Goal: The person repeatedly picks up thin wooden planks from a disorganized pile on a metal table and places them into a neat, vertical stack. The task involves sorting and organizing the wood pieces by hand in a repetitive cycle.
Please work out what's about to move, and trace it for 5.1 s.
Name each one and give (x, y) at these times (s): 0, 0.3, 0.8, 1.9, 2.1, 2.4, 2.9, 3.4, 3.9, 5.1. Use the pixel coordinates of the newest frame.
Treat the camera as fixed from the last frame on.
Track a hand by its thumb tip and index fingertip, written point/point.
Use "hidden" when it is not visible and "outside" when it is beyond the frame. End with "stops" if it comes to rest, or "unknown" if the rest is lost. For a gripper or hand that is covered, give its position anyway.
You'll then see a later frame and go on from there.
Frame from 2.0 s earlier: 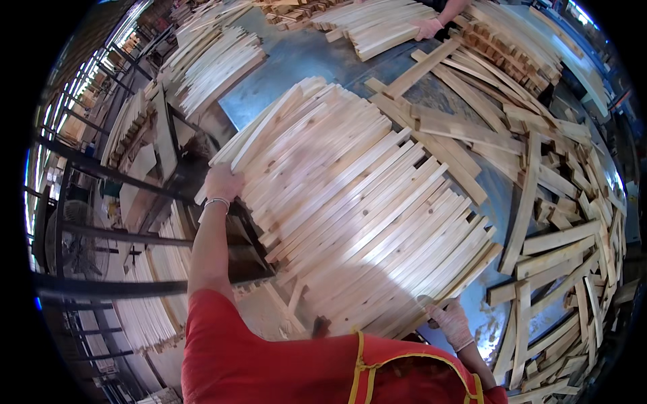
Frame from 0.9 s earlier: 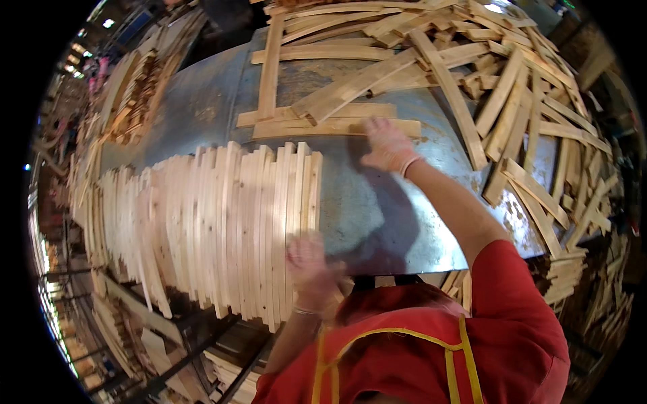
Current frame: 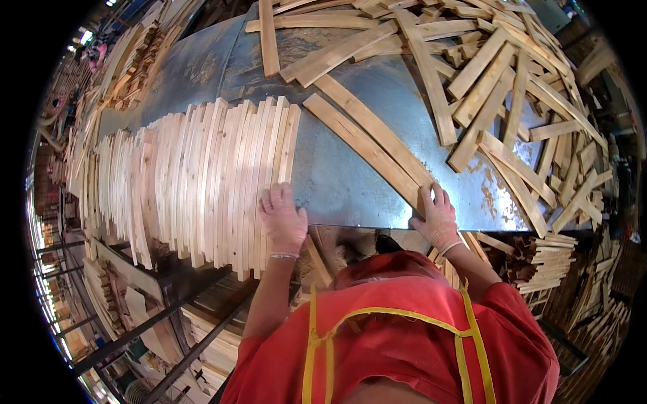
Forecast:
thin wooden plank: (362, 149) (358, 176) (348, 157) (298, 173) (290, 172) (298, 186) (298, 186) (298, 186) (298, 186) hidden
thin wooden plank: (518, 167) (518, 167) (518, 167) (518, 167) (516, 174) (503, 131) hidden hidden hidden hidden
pale yellow wooden plank: (485, 84) (485, 84) (485, 84) (485, 84) (485, 84) (485, 84) (483, 96) (402, 137) (324, 176) (310, 139)
tan wooden plank: (483, 119) (483, 119) (483, 119) (483, 119) (483, 119) (483, 119) (462, 151) (402, 193) (402, 193) (403, 163)
thin wooden plank: hidden hidden (515, 105) (515, 105) (515, 105) (515, 105) (499, 132) (479, 139) (363, 165) (322, 138)
left hand: (300, 209)/(285, 183) (357, 224)/(353, 207) (287, 231)/(270, 213) (301, 221)/(293, 199) (315, 208)/(303, 179) (403, 165)/(398, 132) (464, 152)/(446, 134) (361, 220)/(348, 194) (305, 247)/(297, 231) (323, 217)/(307, 196)
right hand: (417, 218)/(424, 188) (386, 253)/(371, 240) (362, 220)/(365, 190) (431, 181)/(433, 175) (502, 179)/(510, 163) (509, 157)/(514, 143) (495, 125)/(494, 120) (478, 133)/(476, 120) (347, 185)/(378, 157) (401, 122)/(406, 126)

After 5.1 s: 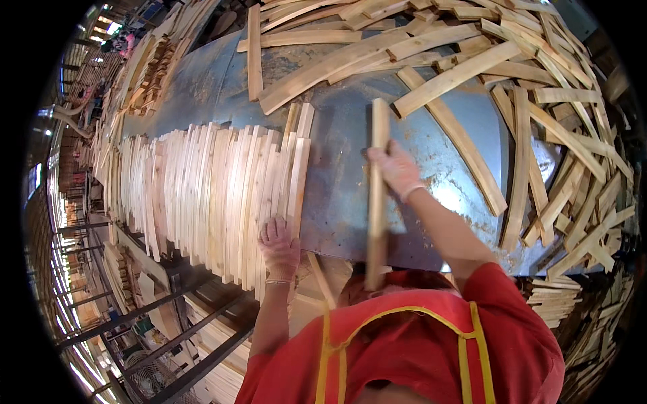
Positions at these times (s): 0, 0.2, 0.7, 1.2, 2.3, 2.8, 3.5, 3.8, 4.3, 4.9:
tan wooden plank: (377, 192) (316, 192) (314, 180) (325, 199) (325, 199) (325, 199) hidden hidden hidden hidden
thin wooden plank: (457, 78) (457, 78) (455, 70) (443, 148) (477, 173) (393, 188) (296, 216) (207, 240) (289, 230) hidden
orange-tinted wooden plank: (457, 139) (457, 139) (457, 139) (457, 139) (461, 168) (378, 174) (286, 211) (204, 235) (229, 227) (229, 227)
golden wooden plank: (566, 139) (566, 139) (566, 139) (566, 139) (566, 139) (502, 132) (348, 235) (255, 253) (231, 294) (553, 254)
left hand: (296, 238)/(281, 218) (312, 235)/(291, 214) (300, 240)/(292, 212) (299, 231)/(295, 207) (414, 229)/(409, 195) (387, 217)/(390, 203) (312, 259)/(311, 241) (238, 274)/(228, 262) (305, 243)/(304, 229) (426, 230)/(423, 194)
right hand: (372, 151)/(385, 152) (317, 159)/(326, 138) (447, 68)/(451, 71) (429, 176)/(462, 152) (463, 191)/(479, 165) (486, 154)/(490, 135) (366, 208)/(377, 192) (335, 194)/(320, 187) (303, 212)/(314, 185) (435, 215)/(423, 190)

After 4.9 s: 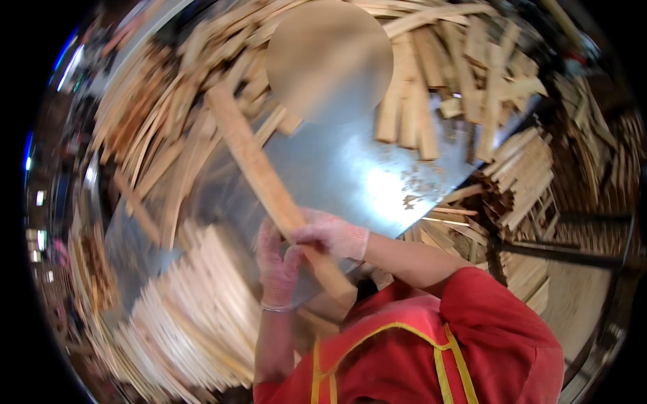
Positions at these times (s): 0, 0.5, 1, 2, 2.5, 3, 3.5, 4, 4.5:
orange-tinted wooden plank: (207, 341) (207, 341) (207, 341) (207, 341) (207, 341) (207, 341) (219, 338) (205, 345) (177, 328)
golden wooden plank: (278, 197) (535, 188) (516, 176) hidden hidden hidden hidden hidden hidden
thin wooden plank: hidden (330, 67) (392, 148) (274, 268) (272, 288) (272, 288) (272, 288) hidden hidden
thin wooden plank: hidden (401, 90) (401, 90) (309, 212) (264, 291) (268, 289) (268, 289) hidden hidden
yellowish wooden plank: hidden (379, 138) (379, 138) (379, 138) (379, 138) (379, 138) (380, 159) (304, 219) (290, 249)
left hand: (301, 245)/(280, 221) (296, 112)/(272, 93) (331, 170)/(309, 145) (307, 334)/(295, 328) (255, 324)/(241, 319) (205, 303)/(210, 306) (229, 337)/(213, 335) (212, 344)/(199, 342) (203, 351)/(183, 348)
right hand: (296, 229)/(281, 217) (530, 194)/(535, 196) (514, 163)/(520, 166) (310, 240)/(310, 212) (203, 232)/(197, 223) (198, 190)/(200, 180) (332, 192)/(341, 158) (269, 280)/(273, 237) (279, 290)/(271, 250)

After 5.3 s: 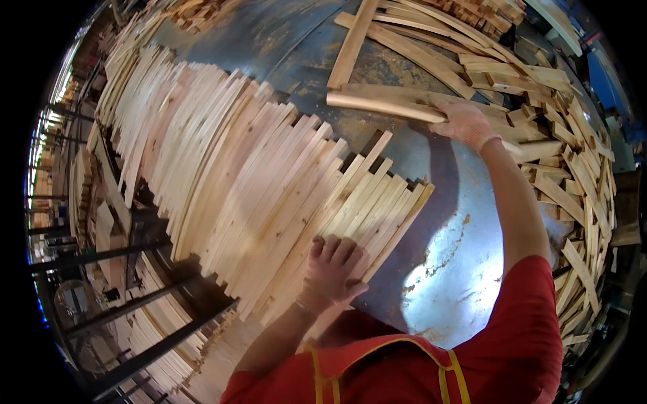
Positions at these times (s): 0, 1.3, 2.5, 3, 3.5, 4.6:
yellowish wooden plank: (394, 237) (372, 278) (362, 277) (416, 273) (434, 272) (376, 274)
bundle of pale wooden planks: (359, 227) (333, 261) (318, 231) (347, 232) (362, 239) (342, 221)
left hand: (364, 289)/(358, 252) (252, 294)/(271, 277) (259, 274)/(257, 263) (307, 216)/(304, 212) (324, 233)/(324, 212) (268, 216)/(276, 203)
right hand: (438, 131)/(435, 98) (361, 287)/(377, 267) (346, 278)/(379, 252) (399, 268)/(411, 248) (415, 262)/(421, 249) (380, 288)/(388, 264)

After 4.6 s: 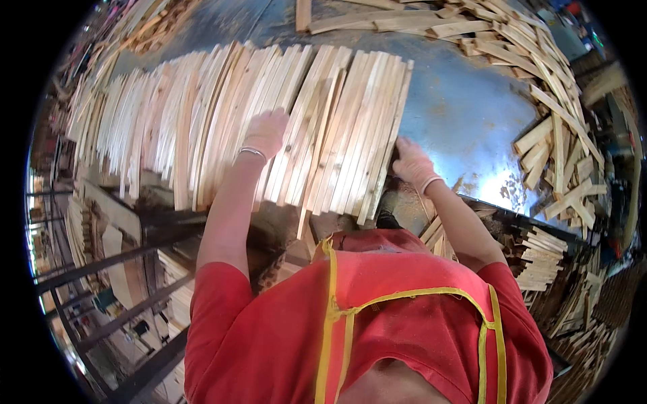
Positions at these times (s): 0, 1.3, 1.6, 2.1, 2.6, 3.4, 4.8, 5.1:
yellowish wooden plank: (390, 141) (402, 134) (411, 129) (411, 140) hidden hidden hidden hidden
bundle of pale wooden planks: (342, 136) (434, 81) stops
thin wooden plank: hidden hidden hidden hidden hidden (541, 133) (463, 114) (471, 91)
thin wooden plank: hidden hidden hidden hidden hidden (546, 153) (472, 121) (501, 105)
left hand: (278, 135)/(283, 121) (288, 173)/(282, 167) (238, 152)/(231, 152) (226, 148)/(199, 142) (357, 164)/(357, 128) (520, 145)/(512, 127) (436, 156)/(427, 135) (460, 144)/(438, 117)
right hand: (399, 160)/(396, 138) (405, 189)/(395, 177) (404, 186)/(399, 169) (401, 209)/(397, 194) (558, 78)/(559, 81) (565, 163)/(570, 174) (474, 144)/(480, 141) (484, 151)/(478, 146)

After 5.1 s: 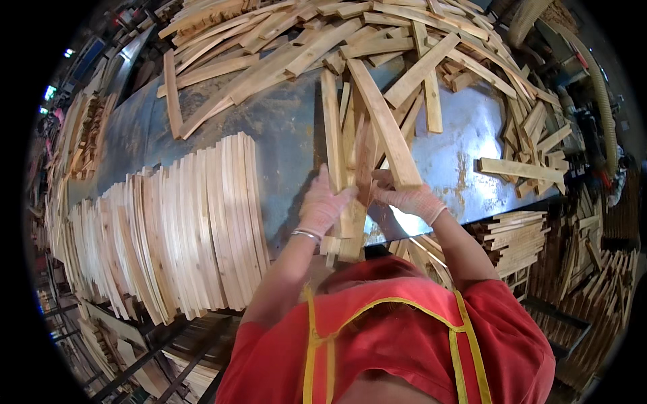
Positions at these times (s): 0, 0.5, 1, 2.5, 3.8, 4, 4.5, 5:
thin wooden plank: (333, 136) (330, 138) (298, 172) (263, 218) (263, 218) hidden hidden hidden
thin wooden plank: (386, 123) (405, 104) (314, 193) (275, 216) (275, 216) hidden hidden hidden
thin wooden plank: (351, 192) (359, 155) (359, 155) (350, 187) (295, 203) (295, 203) (295, 203) (281, 202)
thin wooden plank: hidden hidden (372, 163) (375, 195) (360, 180) (368, 172) (333, 186) (316, 206)
thin wooden plank: hidden hidden hidden hidden (341, 200) (341, 190) (318, 196) (311, 205)
left hand: (350, 194)/(322, 170) (348, 205)/(343, 192) (303, 225)/(317, 221) (344, 233)/(347, 206) (346, 245)/(326, 220) (345, 247)/(326, 224) (336, 252)/(310, 228) (303, 264)/(289, 246)
right hand: (378, 191)/(377, 182) (464, 142)/(471, 132) (331, 246)/(308, 230) (376, 224)/(378, 201) (333, 186)/(334, 153) (362, 185)/(360, 150) (329, 197)/(336, 177) (308, 213)/(318, 191)

